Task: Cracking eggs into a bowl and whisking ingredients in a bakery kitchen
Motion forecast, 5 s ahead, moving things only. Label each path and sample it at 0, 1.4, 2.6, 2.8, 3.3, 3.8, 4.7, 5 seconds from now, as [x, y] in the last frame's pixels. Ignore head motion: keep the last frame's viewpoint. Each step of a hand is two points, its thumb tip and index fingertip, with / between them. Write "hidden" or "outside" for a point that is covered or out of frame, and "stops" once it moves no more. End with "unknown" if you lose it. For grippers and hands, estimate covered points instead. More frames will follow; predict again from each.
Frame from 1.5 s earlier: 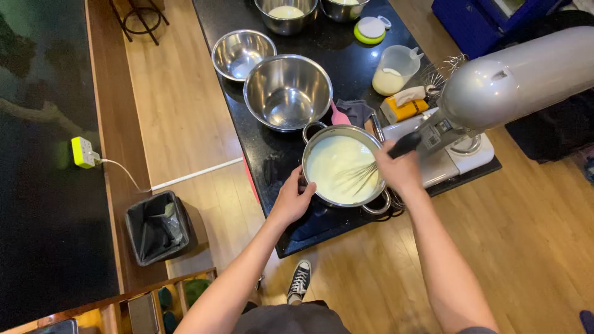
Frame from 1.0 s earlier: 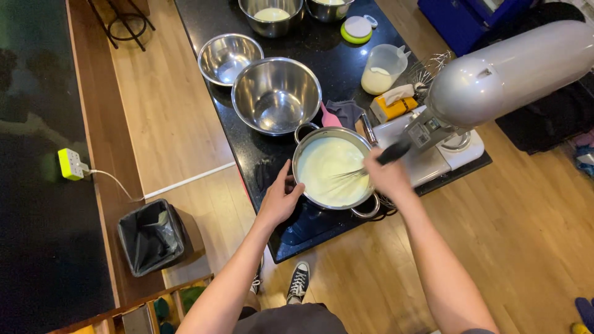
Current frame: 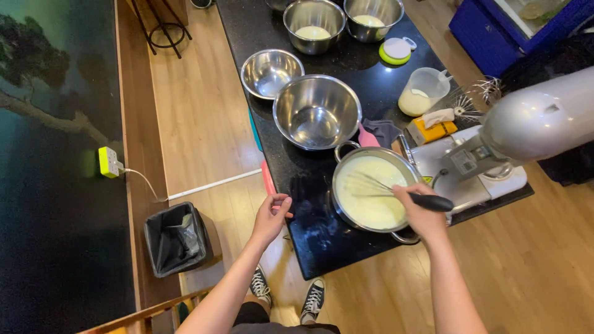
black-handled whisk: [399, 193] [363, 179] stops
large wide steel bowl: [316, 111] [316, 111] [315, 132] [311, 115] [301, 98] stops
steel bowl of milk: [314, 25] [314, 25] [314, 25] [314, 25] [314, 30] [320, 17] [332, 29] [332, 29]
left hand: [290, 199]/[287, 198] [230, 103]/[229, 105] [263, 54]/[264, 53] outside outside outside outside [273, 24]/[280, 11]
right hand: [392, 189]/[400, 193] [250, 127]/[251, 137] [283, 141]/[286, 150] [291, 124]/[281, 136] [315, 32]/[321, 45] [326, 20]/[327, 22] [266, 46]/[252, 52] [269, 103]/[260, 110]

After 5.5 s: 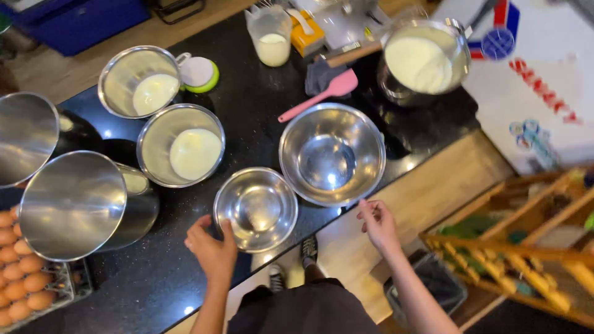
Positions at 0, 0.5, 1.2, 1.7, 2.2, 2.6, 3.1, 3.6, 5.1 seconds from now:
black lined trash bin: [427, 289] [427, 289] [407, 274] [376, 258] [362, 252] [361, 247] stops
left hand: [226, 222]/[209, 221] [350, 293]/[348, 287] [364, 292]/[360, 290] [351, 286]/[346, 285] [336, 285]/[332, 284] [337, 278]/[334, 275] [344, 255]/[342, 251] [347, 238]/[348, 236] [264, 323]/[239, 289]
right hand: [363, 202]/[364, 211] [384, 282]/[380, 286] [383, 296]/[388, 300] [386, 291]/[395, 285] [402, 254]/[401, 250] [386, 241]/[396, 240] [377, 205]/[373, 210] [418, 170]/[399, 170] [399, 175]/[394, 180]

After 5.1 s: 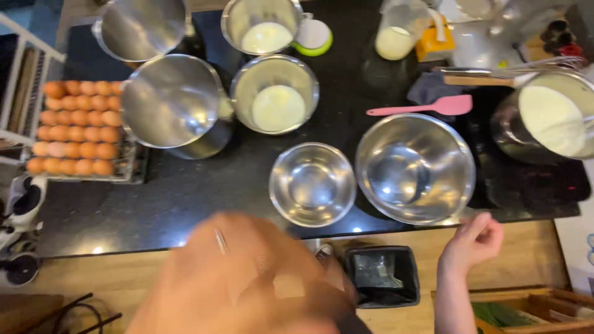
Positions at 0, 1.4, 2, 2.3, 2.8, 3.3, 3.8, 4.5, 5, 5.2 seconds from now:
tall steel mixer bowl: [142, 28] [161, 6] [167, 12] stops
green and white kitchen scale: [313, 36] [313, 36] [313, 36] [313, 36] [314, 50] [346, 75] stops
tray of eggs: [84, 130] [84, 130] [84, 130] [84, 130] [84, 130] [84, 130] [80, 135] [101, 180] [123, 196] [121, 196]
brown egg: hidden hidden hidden hidden hidden hidden [123, 166] [113, 223] [149, 246] [143, 247]
brown egg: [55, 90] [55, 90] [55, 90] [55, 90] [55, 90] [55, 90] [55, 90] [54, 153] [62, 192] [61, 194]
left hand: [334, 259]/[319, 216] [191, 69]/[189, 43] [179, 55]/[153, 7] [62, 146]/[50, 150] [147, 262]/[137, 267] [114, 196]/[115, 199] [64, 183]/[100, 180] [131, 235]/[143, 229] [187, 267]/[202, 257] [130, 274]/[140, 260]
right hand: [470, 210]/[461, 213] [289, 139]/[292, 133] [288, 137]/[291, 122] [319, 78]/[333, 68] [302, 49]/[322, 15] [338, 86]/[365, 60] [312, 156]/[325, 145] [201, 224]/[209, 217] [201, 211]/[202, 206] [190, 212]/[188, 212]

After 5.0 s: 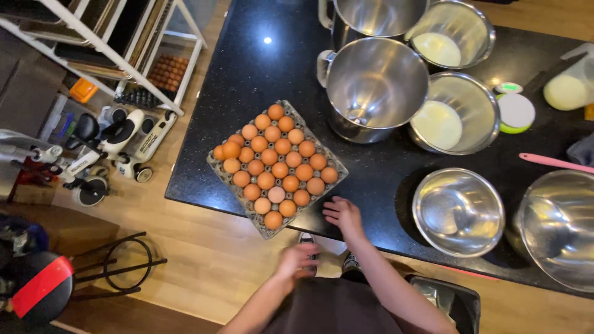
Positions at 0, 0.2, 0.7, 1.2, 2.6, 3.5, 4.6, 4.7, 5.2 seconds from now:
small steel bowl: [459, 212] [459, 212] [459, 212] [459, 212] [459, 212] [464, 215] [443, 208] stops
steel bowl of milk: [454, 112] [454, 112] [454, 112] [454, 112] [460, 110] [465, 108] stops
tray of eggs: [277, 168] [279, 169] [298, 175] [334, 191] [324, 170] [324, 170] [338, 178] [342, 181] [353, 189]
brown egg: [273, 220] [273, 220] [307, 223] [359, 232] [361, 213] [361, 213] [361, 213] [361, 213] [373, 217]
brown egg: [231, 149] [233, 151] [253, 169] [294, 202] [293, 186] stops
brown egg: hidden hidden hidden [375, 199] [376, 181] stops
light brown egg: hidden hidden hidden [295, 215] [295, 199] stops
brown egg: hidden hidden hidden [372, 180] [371, 161] stops
left hand: [307, 252]/[317, 246] [248, 240]/[255, 228] [259, 219]/[278, 226] [308, 240]/[325, 245] [311, 223]/[322, 227] [419, 227]/[410, 226] [294, 213]/[303, 216] [293, 214]/[309, 218] [284, 226]/[295, 228]
right hand: [338, 203]/[331, 198] [328, 201]/[318, 199] [357, 188]/[345, 193] [397, 188]/[382, 191] [452, 140]/[450, 144] [565, 279]/[593, 287] [390, 242]/[395, 229] [380, 236]/[383, 218] [376, 230]/[379, 210]

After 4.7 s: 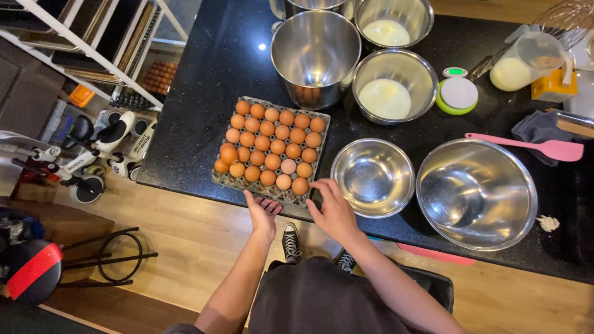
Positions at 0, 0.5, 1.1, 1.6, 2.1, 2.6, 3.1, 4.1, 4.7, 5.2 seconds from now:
brown egg: [300, 186] [309, 189] [362, 197] [373, 201] [311, 186] [297, 187] stops
brown egg: [228, 155] [228, 155] [228, 155] [228, 155] [228, 155] [228, 155] [217, 165] [300, 147] [302, 153] [302, 153]
brown egg: [309, 155] [309, 155] [309, 155] [309, 155] [309, 155] [309, 155] [301, 154] [344, 167] [282, 174] [230, 155]
left hand: [244, 192]/[263, 197] [234, 202]/[249, 206] [309, 217]/[307, 214] [327, 233]/[323, 228] [243, 200]/[248, 198] [242, 200]/[243, 196] [220, 162]/[209, 163] [306, 148]/[297, 139] [274, 183]/[261, 160] [235, 153]/[224, 145]
right hand: [307, 203]/[309, 186] [308, 199]/[309, 180] [351, 202]/[367, 188] [361, 209]/[377, 195] [306, 200]/[312, 177] [284, 196]/[314, 188] [294, 152]/[310, 153] [354, 167]/[351, 164] [286, 176]/[287, 165] [281, 185]/[285, 178]

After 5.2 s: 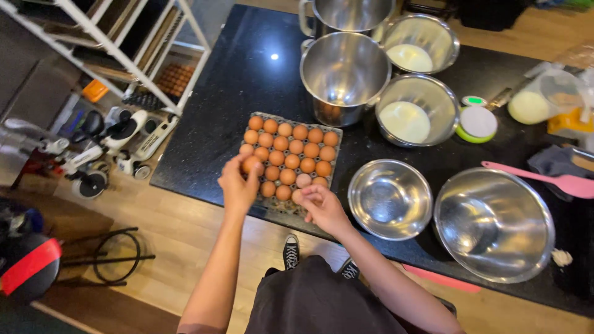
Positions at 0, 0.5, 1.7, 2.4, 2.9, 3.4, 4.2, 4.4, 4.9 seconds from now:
brown egg: [323, 168] [323, 168] [347, 158] [343, 167] [265, 163] [248, 160] stops
brown egg: [251, 166] [259, 159] [324, 169] stops
light brown egg: [252, 186] [252, 186] [252, 186] [252, 186] [251, 188] [242, 188] [254, 165] [305, 152] hidden
brown egg: [328, 153] [328, 153] [328, 153] [328, 153] [328, 153] [328, 153] [328, 155] [348, 151] [335, 160]
left hand: [257, 165]/[247, 156] [269, 160]/[258, 151] [331, 173]/[326, 159] [246, 197]/[246, 183] [249, 199]/[253, 185] [247, 198]/[238, 179] [262, 173]/[246, 156] [310, 162]/[299, 144] [289, 159]/[287, 153]
right hand: [300, 200]/[303, 193] [349, 218]/[350, 214] [348, 158]/[364, 159] [345, 169]/[360, 163] [258, 170]/[264, 152] [246, 171]/[245, 154] [328, 153]/[338, 150] [352, 149]/[359, 148] [338, 161]/[345, 151]

